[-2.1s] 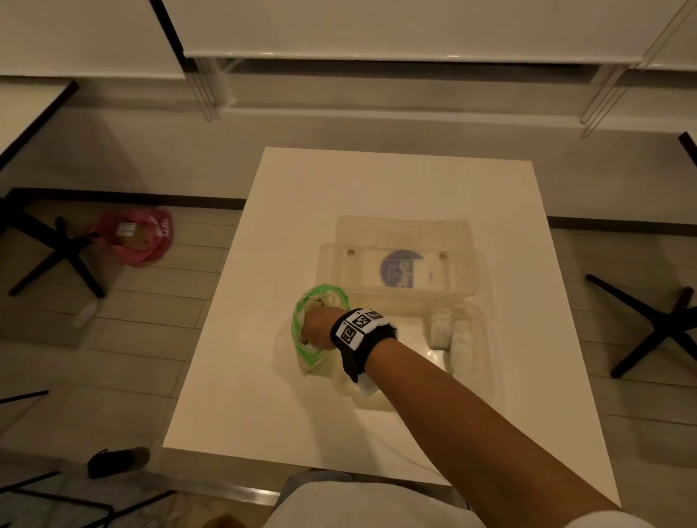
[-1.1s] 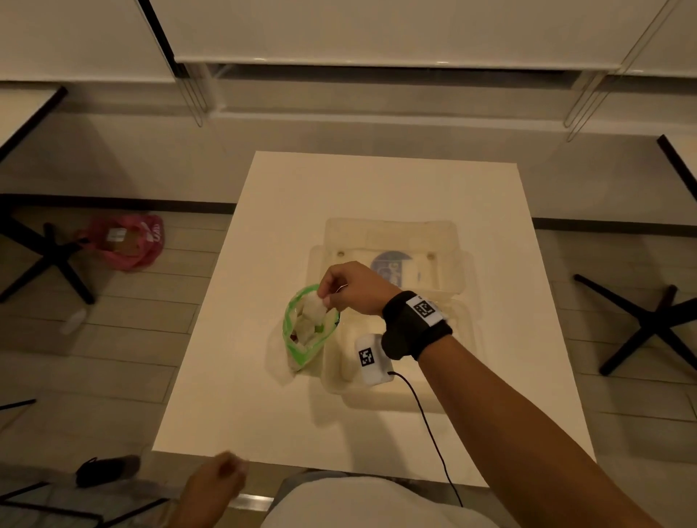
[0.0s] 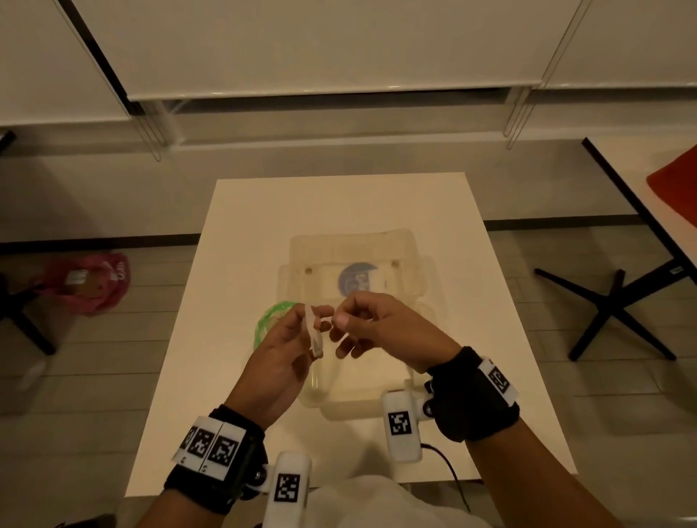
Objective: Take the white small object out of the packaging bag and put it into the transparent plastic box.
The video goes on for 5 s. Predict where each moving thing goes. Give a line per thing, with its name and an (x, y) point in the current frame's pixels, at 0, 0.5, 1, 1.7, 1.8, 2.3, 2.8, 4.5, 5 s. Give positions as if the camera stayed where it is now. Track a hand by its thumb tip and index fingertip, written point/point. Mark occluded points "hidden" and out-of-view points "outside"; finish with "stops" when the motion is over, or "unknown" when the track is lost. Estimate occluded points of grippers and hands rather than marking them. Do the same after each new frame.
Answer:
small white tea bag: (314, 331) (338, 305) (334, 311) (340, 308) (338, 311) (336, 310) (336, 331) (351, 329) (396, 335)
left hand: (321, 327)/(325, 323) (305, 314)/(310, 320) (318, 311)/(321, 313) (322, 313)/(326, 316) (321, 313)/(327, 316) (317, 305)/(316, 309) (334, 326)/(346, 332) (354, 341)/(352, 327) (286, 454)/(274, 467)
right hand: (338, 316)/(337, 323) (339, 319)/(349, 307) (336, 324)/(353, 321) (349, 316)/(350, 318) (348, 315)/(350, 317) (347, 310)/(349, 313) (355, 305)/(337, 292) (360, 316)/(361, 317) (404, 323)/(403, 325)

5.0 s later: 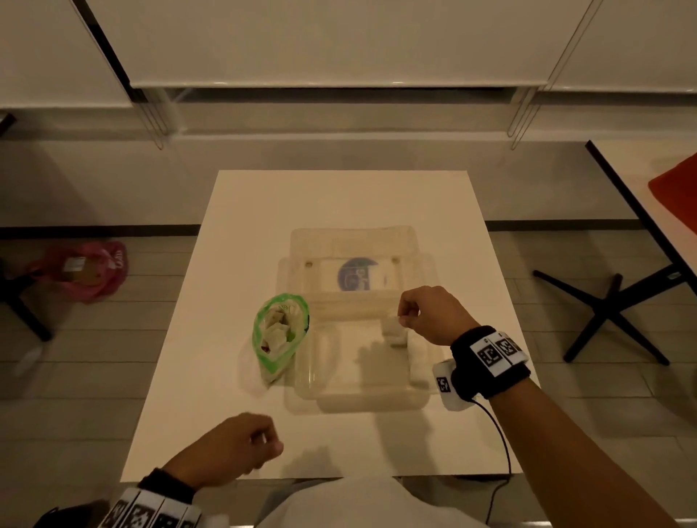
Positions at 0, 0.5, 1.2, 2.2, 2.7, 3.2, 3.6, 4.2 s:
small white tea bag: (394, 330) (396, 339) (398, 349) (398, 349) (398, 349) hidden hidden hidden
small white tea bag: hidden hidden hidden hidden hidden hidden (305, 322) (310, 309)

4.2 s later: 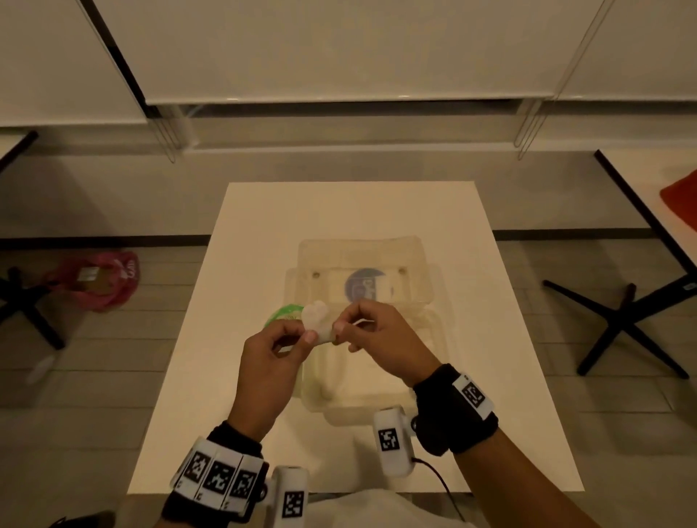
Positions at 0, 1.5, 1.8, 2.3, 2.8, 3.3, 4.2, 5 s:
small white tea bag: (317, 321) (336, 328) (333, 332) (331, 333) (340, 332) (342, 327) (348, 321) (342, 324)
left hand: (312, 335)/(312, 336) (316, 334)/(323, 323) (330, 335)/(317, 318) (328, 330)/(320, 313) (325, 318)/(327, 310) (332, 322)/(334, 323) (340, 322)/(340, 310) (328, 312)/(334, 317)
right hand: (338, 325)/(341, 329) (345, 327)/(344, 325) (342, 331)/(342, 330) (341, 330)/(342, 330) (343, 329)/(344, 327) (346, 333)/(346, 332) (362, 337)/(355, 324) (352, 315)/(349, 318)

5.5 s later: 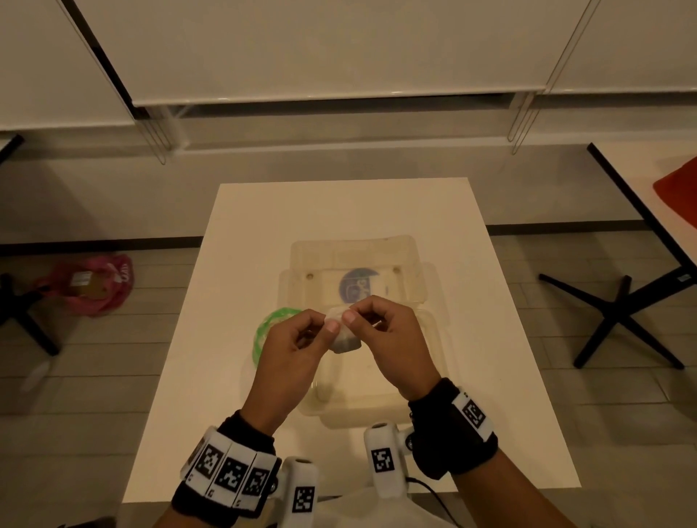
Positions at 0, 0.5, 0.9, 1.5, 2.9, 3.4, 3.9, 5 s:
small white tea bag: (343, 332) (362, 353) (384, 335) hidden (402, 369) (402, 369) (402, 369) hidden
left hand: (334, 323)/(341, 332) (349, 341)/(365, 338) (322, 372)/(326, 386) unknown
right hand: (348, 314)/(345, 321) (361, 333)/(348, 330) (393, 324)/(389, 325) unknown

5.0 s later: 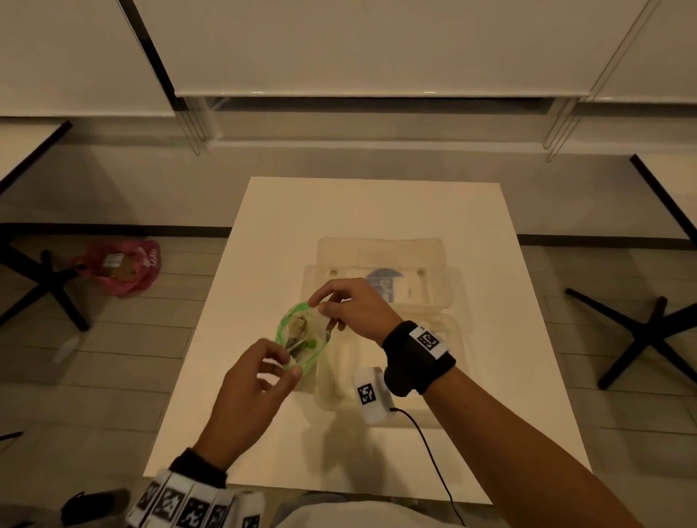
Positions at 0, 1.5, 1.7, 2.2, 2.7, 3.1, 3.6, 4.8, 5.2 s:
small white tea bag: (317, 322) (354, 334) (353, 332) (354, 338) (356, 349) (366, 340) (368, 332) (377, 324) (375, 328)
left hand: (300, 371)/(291, 362) (344, 336)/(347, 342) (344, 336)/(348, 341) (344, 331)/(345, 335) (347, 330)/(347, 336) (334, 326)/(353, 305) (359, 318)/(358, 325) (367, 336)/(368, 327) (361, 329)/(366, 329)
right hand: (325, 306)/(314, 306) (365, 326)/(371, 326) (365, 333)/(369, 332) (361, 335)/(362, 339) (363, 348)/(363, 348) (380, 333)/(372, 344) (400, 322)/(382, 324) (388, 329)/(384, 331) (390, 333)/(385, 330)

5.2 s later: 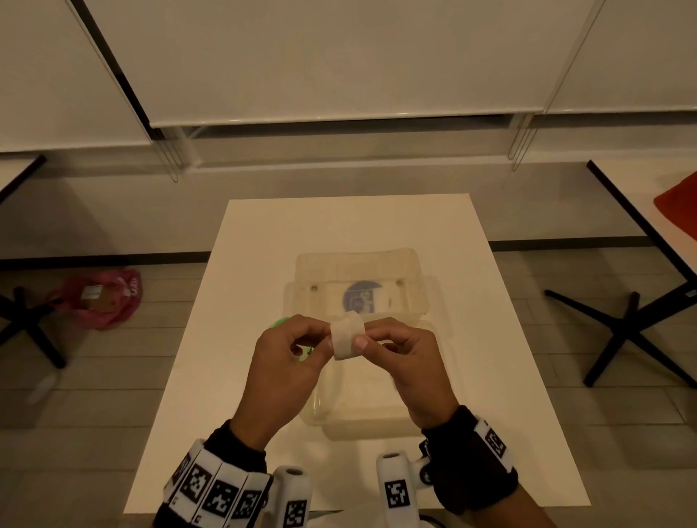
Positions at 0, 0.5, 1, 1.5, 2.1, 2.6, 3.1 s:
small white tea bag: (347, 335) (345, 335) (346, 338) (348, 350) (404, 375) (406, 383) (407, 391)
left hand: (335, 338)/(338, 338) (333, 330)/(334, 336) (356, 348)/(351, 343) (356, 352)/(352, 351) (288, 472)/(275, 484) unknown
right hand: (361, 339)/(357, 337) (357, 339)/(359, 343) (355, 330)/(356, 334) (354, 331)/(354, 332) (402, 357)/(402, 360) unknown

